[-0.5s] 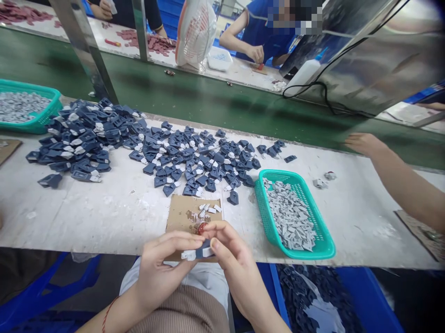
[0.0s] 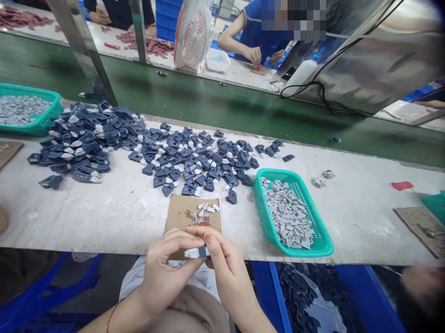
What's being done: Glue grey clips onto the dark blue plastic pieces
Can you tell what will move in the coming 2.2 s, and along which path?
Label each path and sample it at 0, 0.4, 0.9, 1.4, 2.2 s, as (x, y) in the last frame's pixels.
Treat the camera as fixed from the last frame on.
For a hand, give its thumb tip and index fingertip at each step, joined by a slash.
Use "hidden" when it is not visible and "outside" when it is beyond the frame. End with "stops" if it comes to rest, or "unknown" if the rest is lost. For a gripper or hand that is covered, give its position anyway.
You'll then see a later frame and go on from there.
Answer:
dark blue plastic piece with white tip: (198, 252) (202, 251) (214, 251) (184, 206) (176, 110)
left hand: (205, 252)/(208, 248) (206, 251)/(214, 245) (209, 254)/(225, 249) (190, 205)/(187, 197) (185, 102)/(180, 102)
right hand: (205, 230)/(185, 232) (210, 228)/(189, 225) (224, 228)/(194, 227) (283, 207)/(271, 201) (286, 192)/(273, 190)

